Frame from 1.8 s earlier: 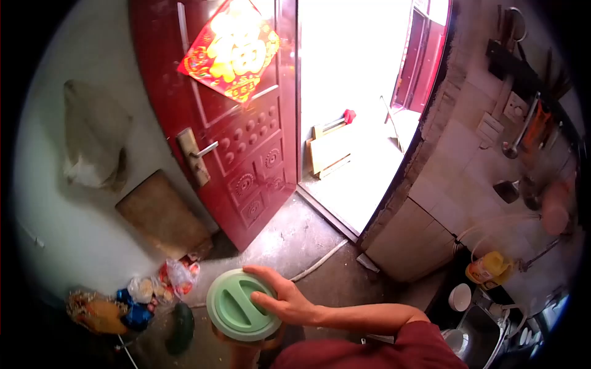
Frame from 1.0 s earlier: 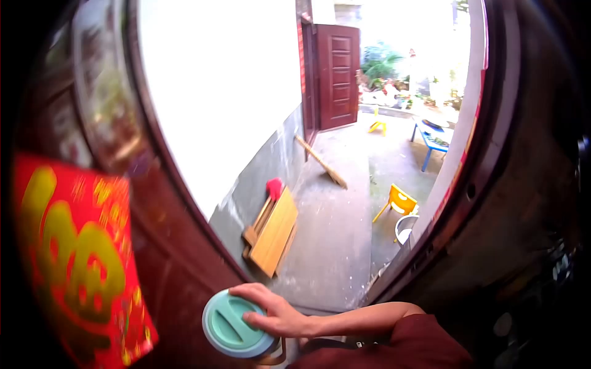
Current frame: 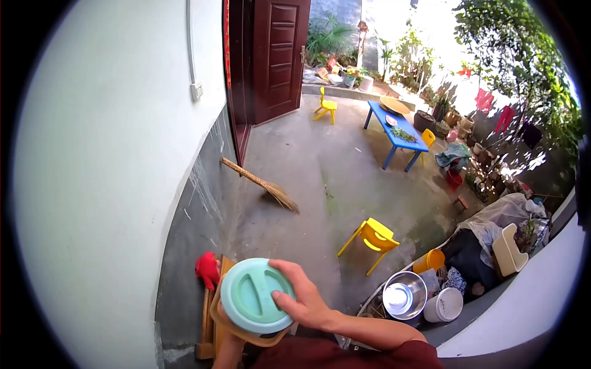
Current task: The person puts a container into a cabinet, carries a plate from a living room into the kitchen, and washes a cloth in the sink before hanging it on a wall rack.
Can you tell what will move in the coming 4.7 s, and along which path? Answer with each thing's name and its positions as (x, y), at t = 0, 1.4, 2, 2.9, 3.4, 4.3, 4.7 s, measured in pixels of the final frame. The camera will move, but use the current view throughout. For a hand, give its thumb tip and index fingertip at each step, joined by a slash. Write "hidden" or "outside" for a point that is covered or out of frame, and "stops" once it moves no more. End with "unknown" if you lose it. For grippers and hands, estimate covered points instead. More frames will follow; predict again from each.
mint green lidded container with tan handle: (257, 300) (297, 87) (281, 71) (229, 69) (202, 68) (138, 94) (112, 102)
left hand: (230, 298)/(244, 289) (281, 97)/(286, 96) (274, 80)/(274, 81) (225, 79)/(223, 81) (203, 73)/(201, 78) (138, 100)/(136, 105) (111, 107)/(109, 111)
right hand: (277, 293)/(275, 263) (307, 78)/(302, 72) (284, 62)/(280, 60) (231, 62)/(224, 60) (200, 61)/(194, 61) (136, 87)/(131, 88) (111, 97)/(106, 98)

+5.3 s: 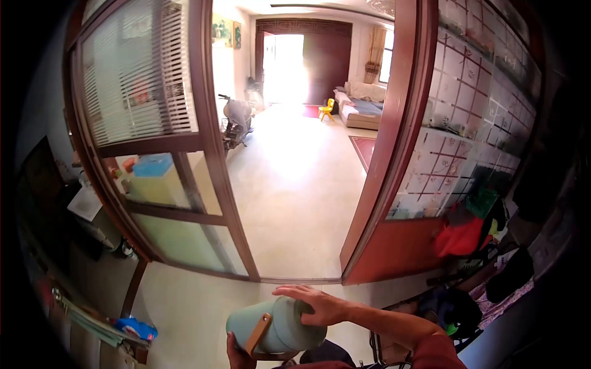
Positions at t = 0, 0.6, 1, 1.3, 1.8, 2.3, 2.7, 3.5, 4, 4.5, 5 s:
mint green lidded container with tan handle: (275, 327) (292, 177) (297, 143) (303, 120) (337, 110) (372, 123) (404, 129) (449, 138) (470, 145) (493, 158) (506, 162)
left hand: (229, 334)/(242, 323) (293, 195)/(271, 181) (293, 153)/(284, 149) (302, 133)/(292, 123) (336, 116)/(329, 114) (366, 112)/(369, 115) (395, 117)/(398, 117) (446, 123)/(447, 124) (474, 128)/(476, 130) (496, 143)/(497, 146) (508, 149)/(508, 151)
right hand: (305, 317)/(275, 292) (294, 161)/(287, 152) (297, 132)/(296, 125) (305, 116)/(304, 104) (337, 106)/(339, 100) (378, 128)/(376, 131) (404, 134)/(404, 138) (446, 151)/(446, 154) (472, 160)/(472, 163) (493, 170)/(492, 172) (506, 174)/(506, 175)

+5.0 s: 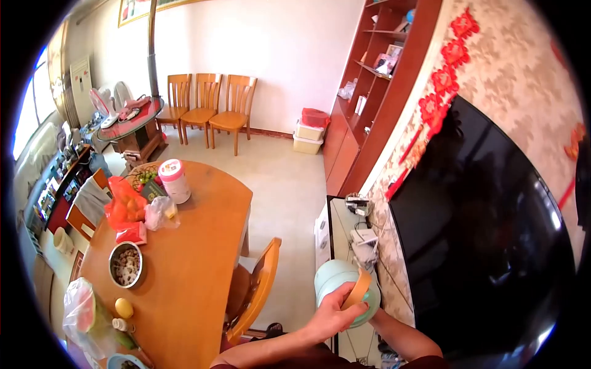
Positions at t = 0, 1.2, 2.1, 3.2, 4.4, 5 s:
mint green lidded container with tan handle: (346, 292) (287, 116) (311, 99) (306, 97) (303, 109) (296, 110)
red-brown wooden cabinet door: (341, 164) (341, 164) (340, 151) (334, 135) (332, 126) (332, 126)
red-brown wooden cabinet door: (332, 140) (332, 140) (332, 140) (332, 140) (331, 133) (326, 128)
left hand: (368, 303)/(368, 291) (287, 114)/(285, 115) (309, 97)/(309, 99) (305, 96)/(305, 97) (300, 106)/(300, 107) (293, 108)/(293, 109)
right hand: (347, 289)/(343, 285) (318, 137)/(317, 143) (341, 138)/(344, 139) (326, 128)/(327, 130) (323, 126)/(326, 125) (315, 122)/(314, 116)

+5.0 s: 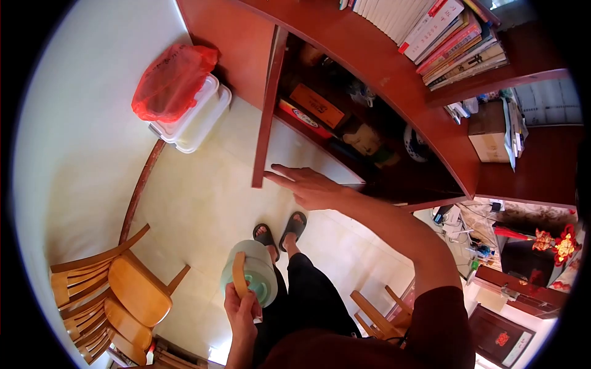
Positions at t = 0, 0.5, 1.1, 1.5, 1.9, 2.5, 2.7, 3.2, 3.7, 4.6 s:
mint green lidded container with tan handle: (249, 274) (228, 273) (217, 267) (225, 262) (241, 262) (335, 193) (348, 165) (344, 144) (343, 150) (331, 149)
red-brown wooden cabinet door: (411, 203) (390, 166) (383, 202) (392, 218) (400, 225) (404, 220) (403, 210) stops
red-brown wooden cabinet door: (269, 106) (223, 98) stops
dark gray folding drone: (340, 76) (340, 76) (340, 76) (340, 76) (340, 76) (340, 76) (340, 76) (340, 76) (340, 76) (360, 80)
left hand: (250, 293)/(246, 285) (228, 295)/(224, 289) (215, 285)/(213, 281) (220, 281)/(219, 276) (240, 276)/(236, 265) (338, 219)/(330, 199) (356, 184)/(347, 163) (357, 157)/(355, 137) (343, 157)/(350, 158) (348, 81)/(363, 69)
right hand: (300, 191)/(269, 175) (322, 146)/(316, 128) (360, 220)/(360, 216) (370, 267)/(371, 264) (375, 282)/(374, 278) (364, 266)/(367, 252) (338, 228)/(354, 201) (357, 167)/(361, 164) (362, 162)/(363, 161) (354, 158)/(352, 159)

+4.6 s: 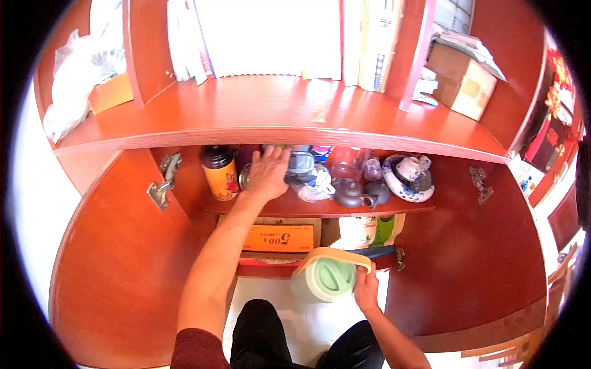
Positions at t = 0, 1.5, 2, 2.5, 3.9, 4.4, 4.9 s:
mint green lidded container with tan handle: (327, 278) (337, 303) (333, 305) (332, 303) (275, 184) (278, 171) (282, 172)
dark gray folding drone: (294, 166) (369, 223) (317, 249) (306, 232) (309, 236) stops
left hand: (281, 181)/(286, 150) (365, 263)/(371, 226) (310, 271)/(310, 244) (298, 243)/(300, 227) (294, 225)/(247, 205) (296, 203)/(251, 186) (296, 197)/(257, 186)
right hand: (363, 266)/(362, 268) (368, 292)/(368, 289) (364, 296)/(365, 295) (365, 294)/(366, 293) (312, 157)/(321, 163) (320, 188)/(323, 175) (318, 219)/(317, 202)

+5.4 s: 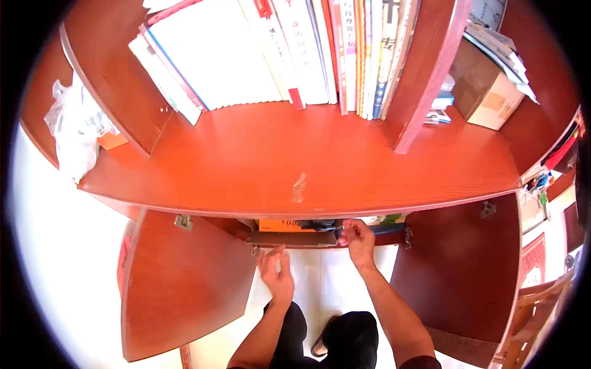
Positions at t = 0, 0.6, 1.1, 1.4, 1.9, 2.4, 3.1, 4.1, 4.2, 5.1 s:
red-brown wooden cabinet door: (460, 272) (460, 272) (455, 272) (445, 260) (436, 232) (450, 246) (442, 225) (430, 230) (430, 230) hidden
red-brown wooden cabinet door: (185, 277) (192, 287) (251, 269) (272, 243) (260, 239) (276, 247) (262, 250) hidden hidden hidden
left hand: (284, 255)/(283, 254) (131, 317)/(120, 312) (287, 302)/(268, 297) (331, 254)/(307, 238) (336, 248)/(306, 222) (392, 238)/(395, 221) (349, 306)/(368, 280) (480, 291)/(472, 289) (492, 288)/(484, 287) (564, 234)/(561, 234)
right hand: (348, 225)/(344, 223) (502, 255)/(502, 245) (472, 323)/(472, 315) (448, 287)/(444, 294) (438, 223)/(426, 236) (454, 263)/(442, 272) (429, 208)/(429, 191) (504, 365)/(501, 361) unknown

